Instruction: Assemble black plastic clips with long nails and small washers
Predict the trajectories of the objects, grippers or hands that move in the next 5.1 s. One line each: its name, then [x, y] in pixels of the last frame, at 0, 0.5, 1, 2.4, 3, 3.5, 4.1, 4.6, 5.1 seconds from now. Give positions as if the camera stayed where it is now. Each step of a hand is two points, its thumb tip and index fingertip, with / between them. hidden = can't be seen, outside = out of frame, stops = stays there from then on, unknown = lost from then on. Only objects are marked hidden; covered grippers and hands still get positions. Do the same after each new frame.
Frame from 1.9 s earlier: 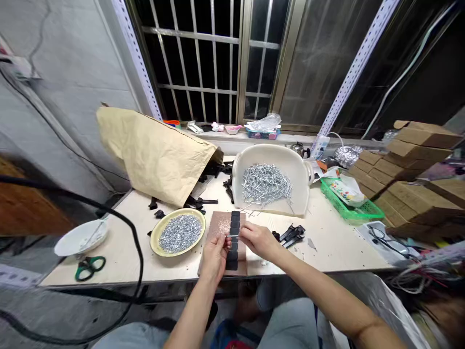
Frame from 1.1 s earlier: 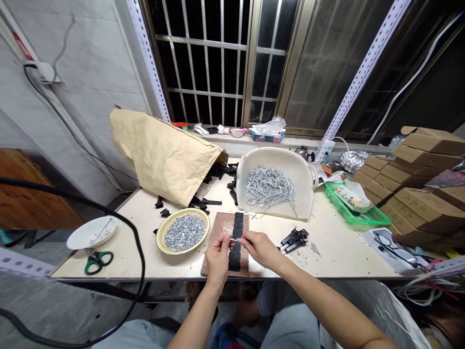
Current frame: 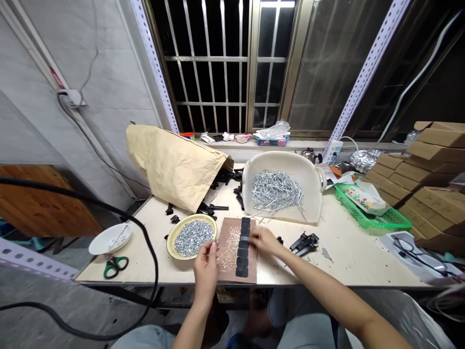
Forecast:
black plastic clip with nail: [298, 241] [298, 241] [306, 244] [301, 265] [290, 267] [281, 261] [271, 250] [272, 255] [271, 259]
left hand: [215, 248]/[216, 244] [196, 237]/[194, 240] [194, 230]/[194, 232] unknown
right hand: [251, 241]/[252, 245] [319, 319]/[322, 319] [297, 251]/[292, 249] [281, 254]/[288, 256] [270, 256]/[277, 256] [264, 255]/[269, 256] [257, 251]/[259, 253] [258, 255]/[258, 255] [253, 255]/[256, 255]

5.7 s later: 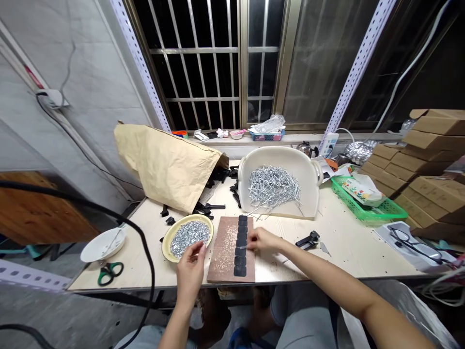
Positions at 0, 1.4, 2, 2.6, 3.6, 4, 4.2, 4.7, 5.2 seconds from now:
black plastic clip with nail: [310, 244] [279, 241] [268, 252] [269, 255] hidden hidden hidden hidden hidden
black plastic clip with nail: [307, 239] [307, 239] [307, 239] [307, 239] [307, 239] [307, 237] [286, 240] [261, 253] [261, 255]
left hand: [207, 245]/[205, 241] [229, 238]/[224, 230] [236, 245]/[228, 234] [224, 245]/[218, 238] [193, 236]/[191, 239] [194, 229]/[192, 230] [217, 240]/[210, 233] [229, 248]/[221, 239] [232, 250]/[220, 235]
right hand: [247, 239]/[251, 239] [270, 244]/[266, 247] [249, 249]/[250, 252] [250, 253]/[254, 248] [350, 334]/[350, 327] [291, 241]/[290, 240] [272, 236]/[273, 239] [242, 251]/[245, 255] [243, 254]/[246, 258]

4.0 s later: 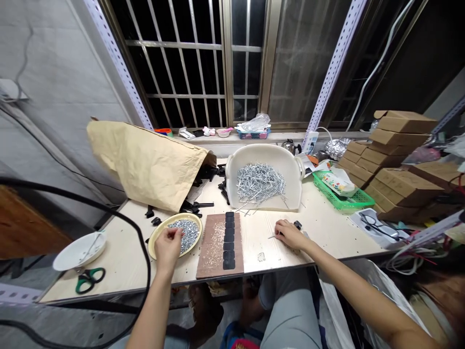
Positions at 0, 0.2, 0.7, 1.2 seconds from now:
black plastic clip with nail: [292, 230] [272, 233] [249, 246] [248, 248]
left hand: [182, 228]/[181, 230] [206, 237]/[199, 232] [218, 243]/[210, 236] [220, 246]/[209, 232]
right hand: [277, 234]/[277, 233] [259, 230]/[260, 233] [231, 245]/[233, 249] [231, 249]/[235, 252]

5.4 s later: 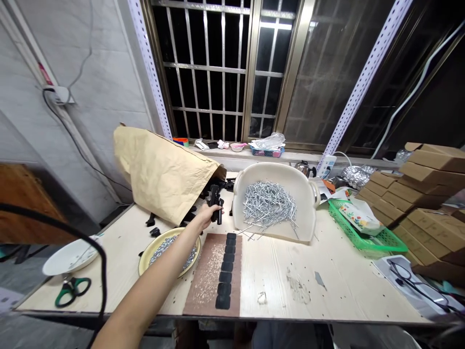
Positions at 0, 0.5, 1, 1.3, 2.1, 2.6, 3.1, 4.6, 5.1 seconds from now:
bunch of black plastic clips: [216, 204] [220, 271] [209, 270] [204, 272] [210, 292] [207, 300] [216, 302] [228, 305] [228, 308]
long silver nail: hidden hidden hidden hidden hidden hidden hidden [244, 292] [234, 304]

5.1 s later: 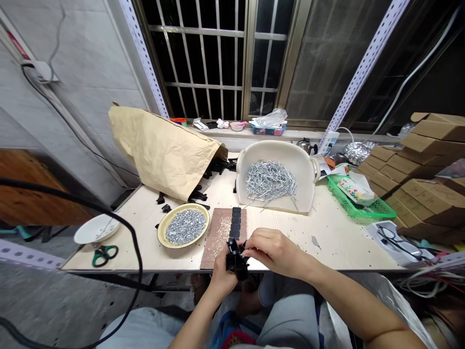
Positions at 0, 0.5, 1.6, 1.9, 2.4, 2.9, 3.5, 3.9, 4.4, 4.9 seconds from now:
bunch of black plastic clips: [237, 260] [233, 253] [250, 260] [250, 258] [251, 259] [242, 256] [245, 251] stops
long silver nail: hidden [255, 206] [252, 235] [259, 234] hidden hidden hidden hidden hidden hidden
long silver nail: hidden hidden hidden hidden hidden hidden hidden [257, 198] [250, 245] [246, 254]
left hand: [244, 263]/[241, 244] [243, 254]/[237, 242] [256, 267]/[256, 254] [254, 266]/[255, 253] [252, 268]/[255, 259] [249, 264]/[247, 250] [254, 261]/[250, 246] [252, 259]/[246, 243] [255, 257]/[248, 241] [257, 257]/[251, 242]
right hand: [247, 254]/[247, 254] [261, 212]/[258, 215] [263, 227]/[261, 224] [271, 227]/[266, 223] [251, 224]/[244, 218] [247, 202]/[241, 198] [248, 216]/[245, 209] [255, 203]/[256, 201] [252, 248]/[253, 246] [250, 259]/[249, 249]

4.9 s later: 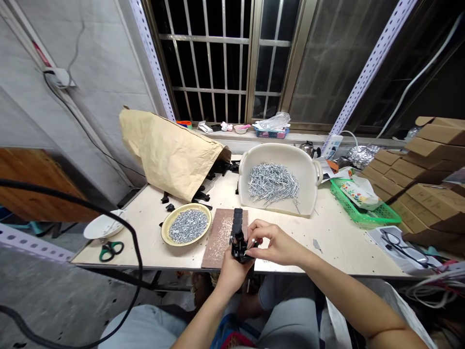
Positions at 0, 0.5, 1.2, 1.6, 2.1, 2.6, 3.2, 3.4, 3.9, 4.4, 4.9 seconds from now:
bunch of black plastic clips: [242, 248] [241, 231] [263, 216] [262, 211] [264, 222] [274, 225] [270, 232] stops
black plastic clip with nail: hidden hidden hidden hidden hidden [300, 240] [239, 282] [193, 328] [256, 239] [271, 242] [250, 239]
left hand: [257, 256]/[251, 241] [255, 246]/[249, 229] [272, 223]/[263, 209] [270, 220]/[263, 208] [272, 219]/[269, 218] [275, 223]/[269, 220] [164, 184]/[167, 180] [156, 183]/[159, 180] [191, 223]/[183, 225] [202, 219]/[199, 220] [225, 229]/[219, 223]
right hand: [250, 256]/[249, 247] [267, 222]/[264, 217] [276, 234]/[270, 219] [280, 233]/[284, 219] [275, 233]/[269, 230] [297, 244]/[287, 239] [234, 258]/[232, 264] [191, 294]/[189, 306] [251, 221]/[251, 226] [262, 224]/[262, 226] [238, 233]/[238, 236]

